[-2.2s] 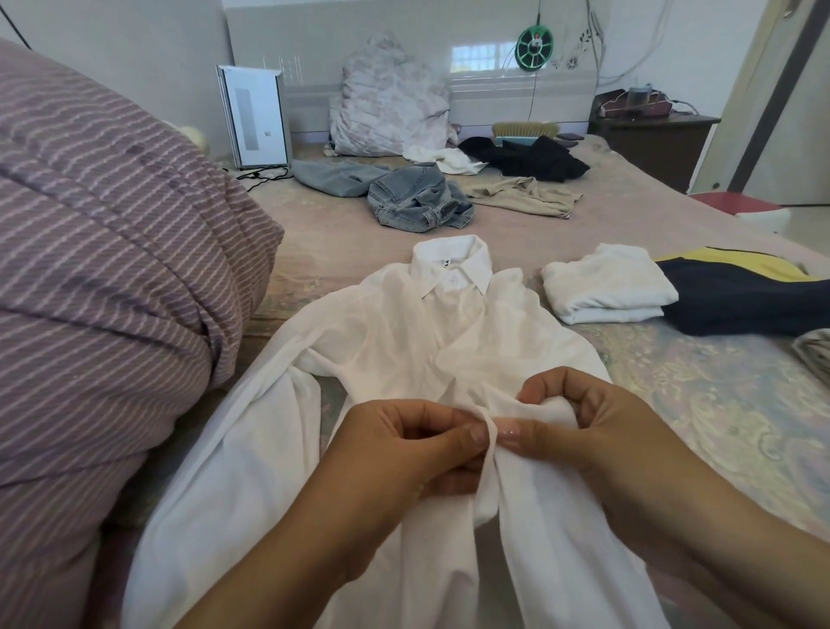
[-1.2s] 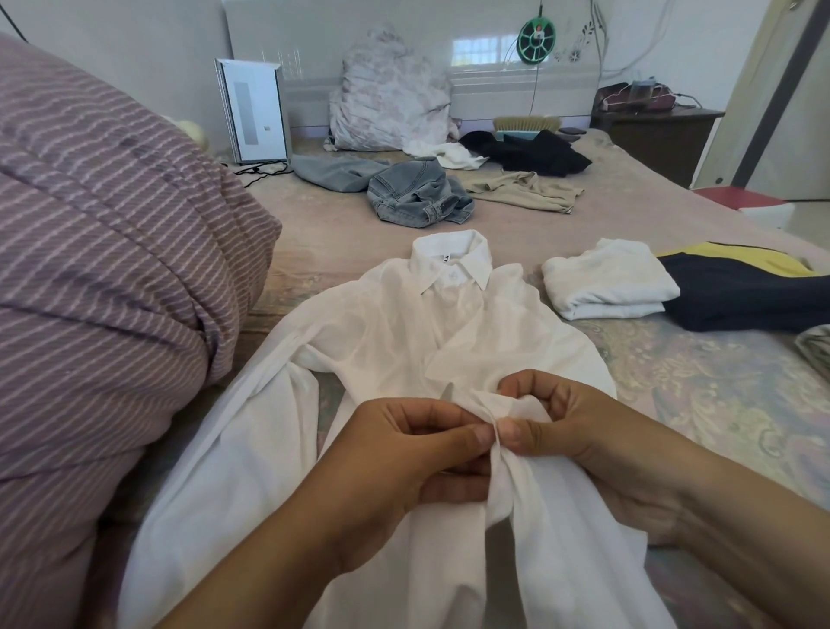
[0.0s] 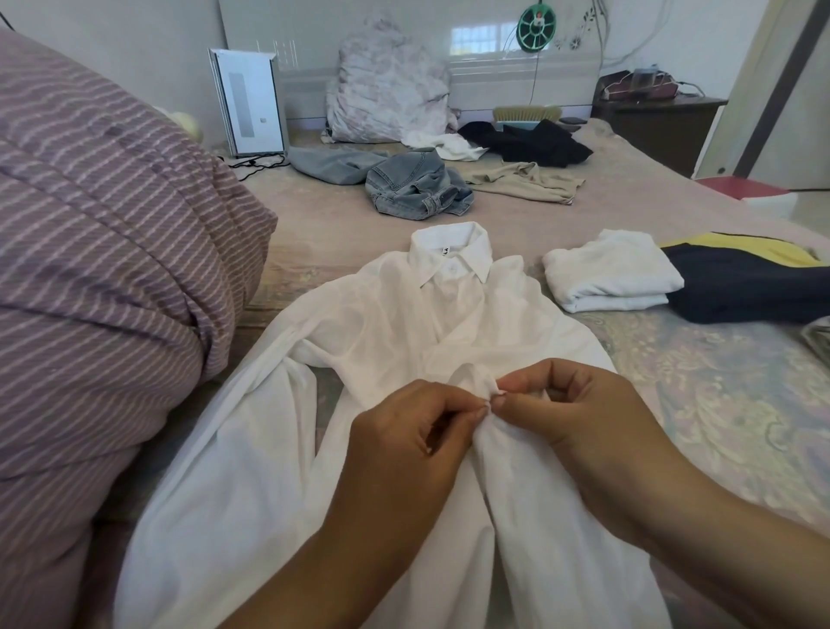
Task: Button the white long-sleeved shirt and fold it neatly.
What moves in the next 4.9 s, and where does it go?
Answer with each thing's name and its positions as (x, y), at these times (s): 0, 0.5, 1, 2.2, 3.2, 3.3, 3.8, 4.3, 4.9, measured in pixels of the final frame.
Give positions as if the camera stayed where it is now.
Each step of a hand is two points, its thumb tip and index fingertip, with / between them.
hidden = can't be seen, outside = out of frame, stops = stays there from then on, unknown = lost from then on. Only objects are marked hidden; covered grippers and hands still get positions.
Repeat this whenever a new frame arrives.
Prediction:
white long-sleeved shirt: (467, 383) (467, 385) (467, 382) (469, 375) (476, 398) (476, 392) (464, 390) (469, 356) (466, 301)
left hand: (464, 417)/(471, 408) (462, 409)/(466, 409) (456, 407)/(467, 410) (448, 373)/(453, 386) (442, 512)/(446, 403) (454, 455)/(461, 373) (454, 379)/(440, 349) (458, 368)/(450, 332) (444, 250)/(438, 255)
right hand: (475, 403)/(486, 401) (477, 407)/(479, 390) (475, 398)/(472, 385) (497, 384)/(494, 363) (562, 409)/(577, 414) (529, 408)/(543, 395) (484, 355)/(483, 362) (483, 260)/(492, 254) (528, 210)/(532, 215)

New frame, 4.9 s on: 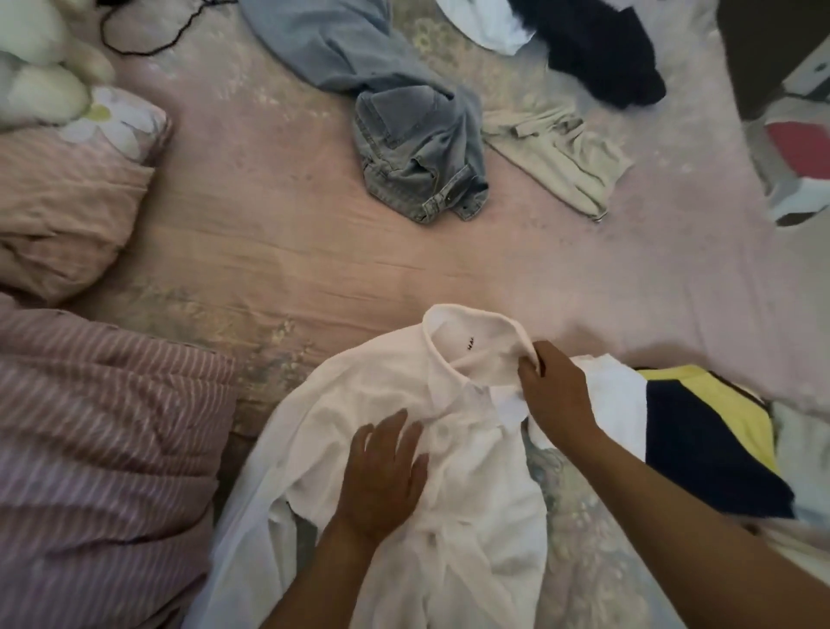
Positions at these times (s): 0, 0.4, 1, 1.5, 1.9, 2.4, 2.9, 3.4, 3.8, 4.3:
white long-sleeved shirt: (434, 538) (457, 522) outside hidden hidden hidden hidden hidden hidden hidden
left hand: (426, 445)/(421, 419) (461, 334)/(451, 294) (524, 420)/(507, 277) unknown
right hand: (529, 364)/(530, 379) (587, 355)/(562, 323) outside unknown

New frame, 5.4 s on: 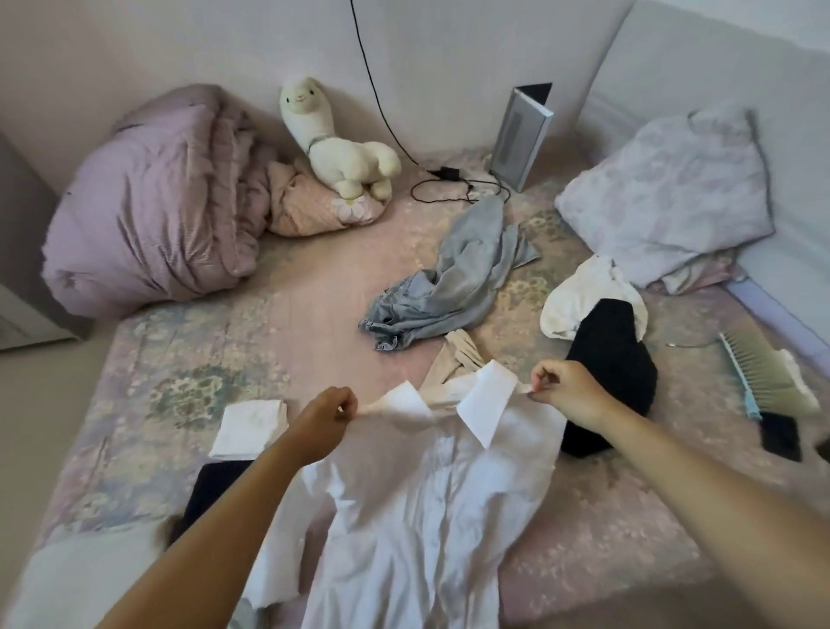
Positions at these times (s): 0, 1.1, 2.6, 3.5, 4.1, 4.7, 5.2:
white long-sleeved shirt: (428, 538) (404, 453) (394, 482) (395, 485) (395, 479) (402, 473) (442, 459)
left hand: (328, 420)/(345, 420) (332, 390)/(329, 383) (486, 560)/(467, 526) (418, 541)/(400, 503) (475, 506)/(482, 504) (579, 530)/(571, 523) (676, 477)/(662, 463)
right hand: (535, 402)/(538, 397) (432, 362)/(435, 353) (486, 472)/(488, 474) (517, 429)/(526, 435) (519, 464)/(517, 474) (567, 489)/(567, 494) (651, 450)/(641, 443)

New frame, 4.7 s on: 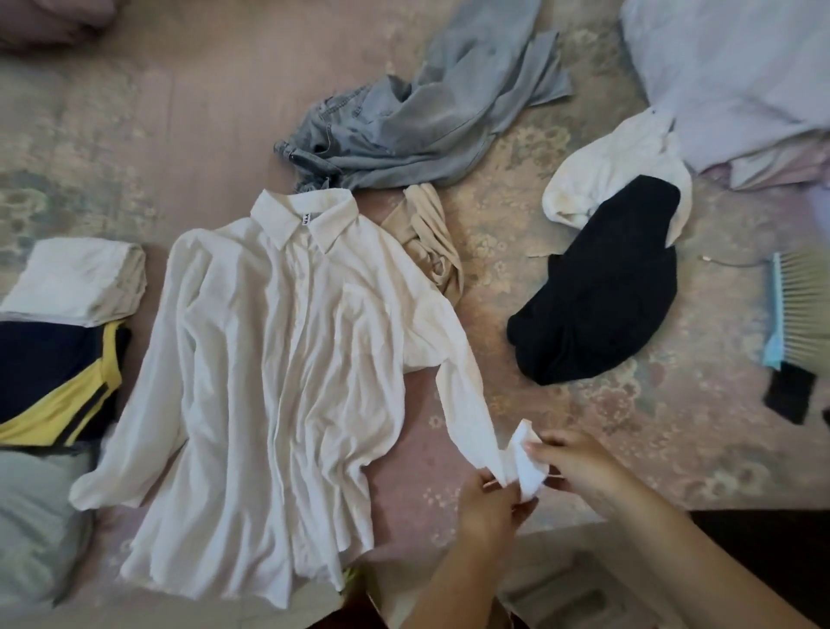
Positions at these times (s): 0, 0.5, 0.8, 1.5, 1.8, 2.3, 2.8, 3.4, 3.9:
white long-sleeved shirt: (285, 383) (331, 385) (358, 391) (363, 390) (366, 394) (352, 396) (339, 390) (293, 379) (286, 361)
left hand: (514, 495)/(507, 480) (678, 458)/(662, 432) (653, 401)/(620, 388) (669, 413)/(656, 411) (668, 418)/(668, 420) (733, 431)/(708, 422) (685, 380)/(643, 388) (440, 351)/(461, 350) (248, 380)/(241, 372)
right hand: (514, 440)/(513, 442) (652, 411)/(637, 394) (685, 396)/(639, 424) (711, 384)/(689, 384) (721, 374)/(706, 370) (749, 375)/(738, 365) (734, 377)/(714, 376) (473, 309)/(459, 305) (300, 323)/(296, 318)

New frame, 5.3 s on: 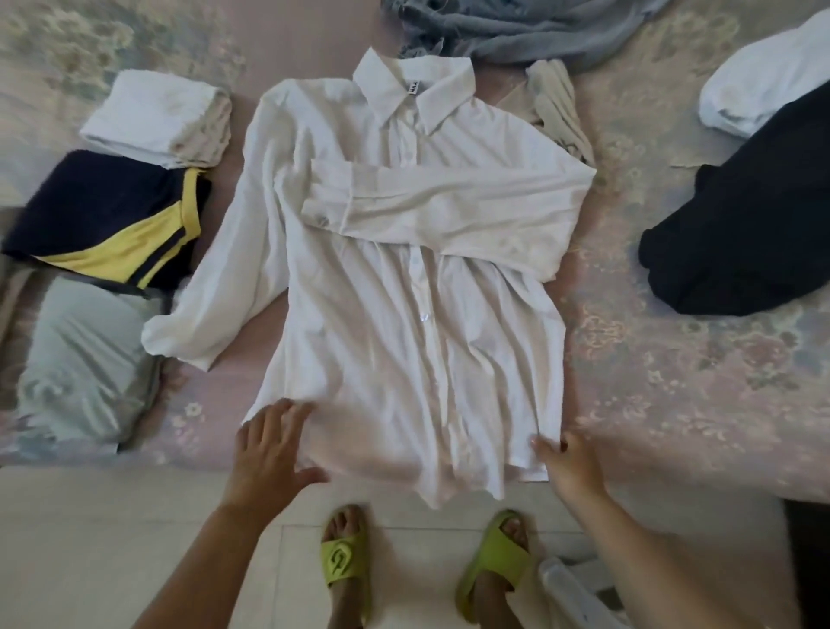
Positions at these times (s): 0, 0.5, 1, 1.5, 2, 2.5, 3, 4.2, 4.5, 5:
white long-sleeved shirt: (418, 272) (414, 281) (412, 282) (421, 285) (424, 293) (414, 286) (398, 282) (330, 218) (175, 129) outside
left hand: (318, 490)/(303, 414) (258, 425)/(257, 416) (232, 430)/(222, 407) (239, 477)/(227, 465) (374, 476)/(393, 473) (286, 505)/(301, 450) (210, 354)/(178, 316) (15, 321)/(39, 317) outside outside
right hand: (529, 438)/(534, 449) (560, 451)/(556, 446) (542, 468)/(540, 451) (569, 480)/(589, 462) (461, 485)/(465, 480) (442, 515)/(426, 471) (342, 413)/(340, 368) (64, 310)/(58, 300) outside outside

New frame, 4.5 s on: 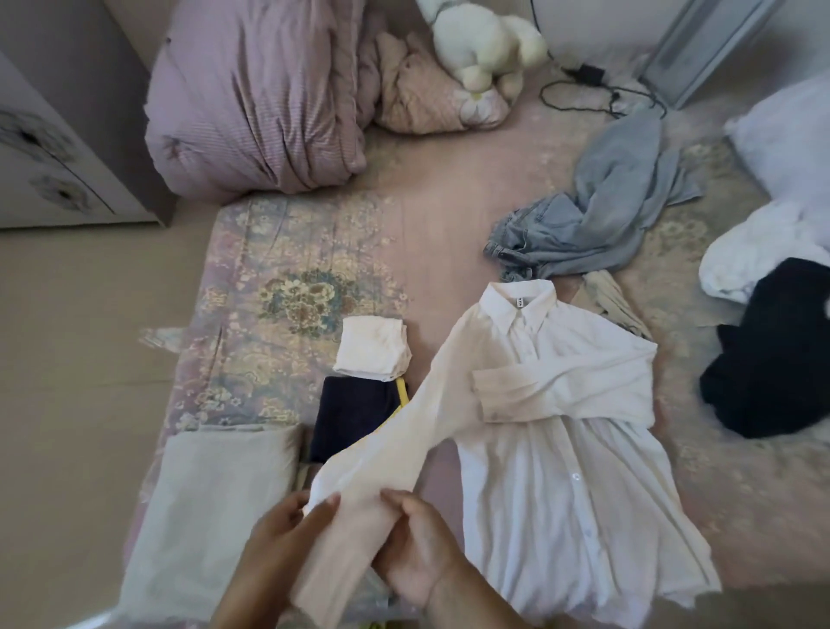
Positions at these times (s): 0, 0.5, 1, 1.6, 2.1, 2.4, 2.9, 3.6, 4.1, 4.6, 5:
white long-sleeved shirt: (560, 434) (538, 441) (518, 448) (531, 446) (615, 427) (612, 431) (558, 434) (557, 431) (552, 424) (551, 422) (556, 419)
left hand: (329, 499)/(334, 508) (252, 447)/(285, 460) (233, 425)/(252, 439) (235, 364)/(241, 377) (598, 360)/(597, 375) (690, 423)/(682, 435) (603, 495)/(588, 474) (576, 436)/(564, 406) (543, 428)/(545, 393) (539, 437)/(542, 407) (546, 430)/(551, 401)
right hand: (374, 497)/(350, 493) (277, 449)/(288, 442) (223, 477)/(218, 446) (257, 445)/(254, 430) (593, 428)/(602, 438) (676, 486)/(690, 501) (667, 528)/(668, 534) (632, 455)/(629, 428) (588, 426)/(580, 398) (601, 407)/(592, 391) (618, 381)/(613, 376)

